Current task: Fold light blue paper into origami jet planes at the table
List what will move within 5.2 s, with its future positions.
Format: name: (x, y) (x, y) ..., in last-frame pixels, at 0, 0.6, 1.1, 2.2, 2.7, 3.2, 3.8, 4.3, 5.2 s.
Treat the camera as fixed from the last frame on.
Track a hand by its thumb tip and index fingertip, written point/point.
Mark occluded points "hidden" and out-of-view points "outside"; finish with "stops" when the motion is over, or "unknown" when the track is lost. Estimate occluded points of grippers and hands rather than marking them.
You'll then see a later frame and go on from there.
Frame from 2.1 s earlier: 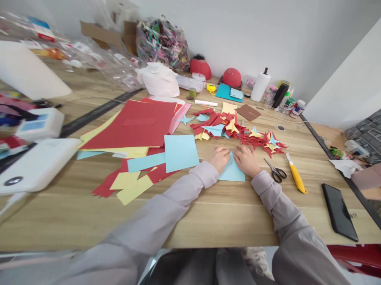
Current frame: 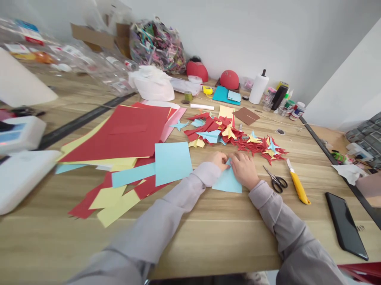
light blue folded origami paper: (228, 178) (217, 156) (216, 155) (198, 154) (224, 162) (215, 157) (212, 144) (206, 152) (222, 146)
right hand: (232, 162)/(229, 154) (232, 163)/(230, 165) (236, 162)/(234, 165) (232, 165)/(229, 167) (233, 163)/(232, 166) (237, 160)/(236, 164) (240, 158)/(239, 162) (236, 161)/(233, 159) (241, 156)/(238, 157)

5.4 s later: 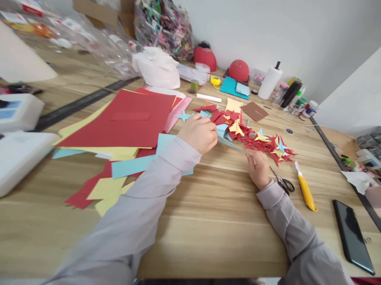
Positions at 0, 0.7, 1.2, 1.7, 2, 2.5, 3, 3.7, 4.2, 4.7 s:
light blue folded origami paper: (225, 141) (207, 148) (220, 155) (235, 163) (236, 160) (247, 151) (240, 151) (241, 157) (232, 156) (230, 153)
left hand: (216, 134)/(213, 139) (237, 156)/(232, 160) (238, 149)/(240, 152) (244, 148)/(246, 144) (241, 156)/(241, 147) (239, 150)/(240, 148) (238, 148)/(243, 147) (231, 152)/(238, 155) (223, 161)/(226, 163) (226, 157)/(225, 160)
right hand: (248, 156)/(245, 156) (241, 161)/(239, 162) (246, 158)/(245, 155) (244, 163)/(242, 162) (246, 160)/(245, 163) (252, 156)/(250, 158) (248, 161)/(244, 162) (248, 160)/(244, 159) (236, 167)/(235, 166) (236, 159)/(238, 163)

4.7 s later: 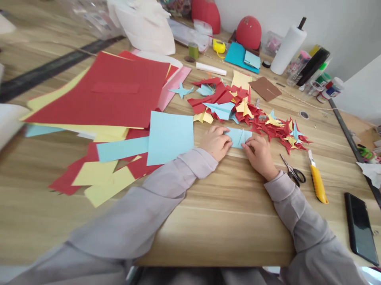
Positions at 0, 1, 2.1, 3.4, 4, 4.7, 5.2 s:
light blue folded origami paper: (237, 138) (239, 139) (239, 145) stops
left hand: (231, 142)/(230, 145) (233, 143)/(230, 143) (235, 149)/(235, 149) (236, 149)/(236, 148) (236, 149)/(239, 146) stops
right hand: (243, 145)/(245, 150) (243, 143)/(249, 151) (241, 148)/(247, 156) (240, 148)/(246, 155) (241, 148)/(244, 152) (247, 160)/(245, 161) (236, 161)/(236, 160)

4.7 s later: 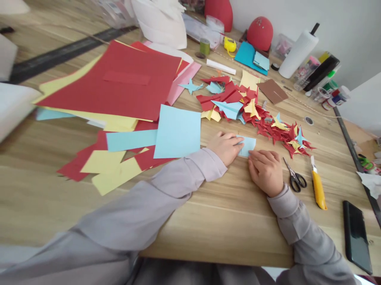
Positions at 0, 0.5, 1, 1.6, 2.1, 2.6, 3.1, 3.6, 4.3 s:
left hand: (241, 149)/(243, 146) (241, 149)/(243, 148) (241, 146)/(244, 146) (241, 149)/(244, 147) (239, 148)/(243, 140) (240, 151)/(238, 152) (240, 155)/(243, 150) (239, 154)/(241, 149) (242, 165)/(244, 156)
right hand: (251, 161)/(248, 161) (240, 161)/(240, 160) (230, 168)/(233, 153) (237, 164)/(238, 154) (237, 164)/(239, 157) (243, 158)/(240, 156) (240, 162)/(239, 157) (240, 161)/(241, 153) (243, 158)/(241, 153)

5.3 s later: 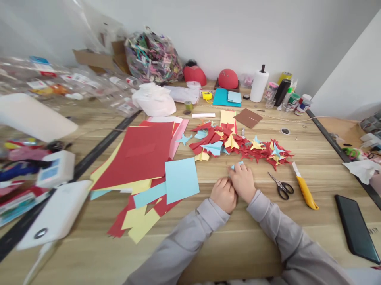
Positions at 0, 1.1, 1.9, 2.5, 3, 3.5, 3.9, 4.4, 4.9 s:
left hand: (236, 190)/(236, 188) (235, 191)/(235, 183) (234, 190)/(236, 183) (235, 188)/(235, 180) (231, 181)/(234, 179) (230, 175)/(234, 171) stops
right hand: (232, 174)/(229, 168) (233, 181)/(229, 172) (236, 177)/(232, 168) (234, 179)/(231, 171) (238, 178)/(230, 171) (250, 176)/(244, 172) (251, 175)/(247, 171) (242, 177)/(244, 171) (244, 176)/(246, 173)

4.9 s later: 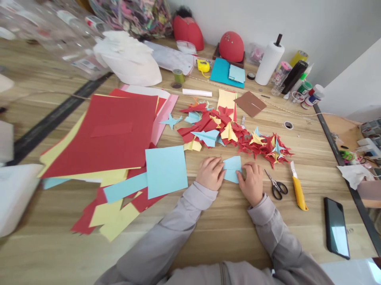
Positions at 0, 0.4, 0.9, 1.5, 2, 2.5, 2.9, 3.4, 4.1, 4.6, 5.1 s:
light blue folded origami paper: (232, 169) (233, 170) (233, 168) (230, 177) (235, 172) (232, 166) (233, 167) (233, 167) (234, 169) (238, 168) (239, 169)
left hand: (225, 170)/(226, 164) (226, 170)/(226, 160) (231, 171)/(227, 160) (233, 174)/(230, 170) (229, 168)/(228, 156) (233, 173)/(230, 163) (235, 174)/(231, 164) (235, 174)/(231, 165) (235, 174)/(232, 163) (233, 172)/(229, 159) (232, 172)/(229, 162)
right hand: (238, 172)/(241, 169) (240, 171)/(242, 172) (238, 172)/(241, 171) (234, 177)/(236, 181) (238, 173)/(242, 176) (240, 170)/(238, 166) (234, 174)/(235, 168) (235, 174)/(235, 169) (235, 173)/(235, 170) (239, 171)/(239, 169) (241, 170)/(240, 167)

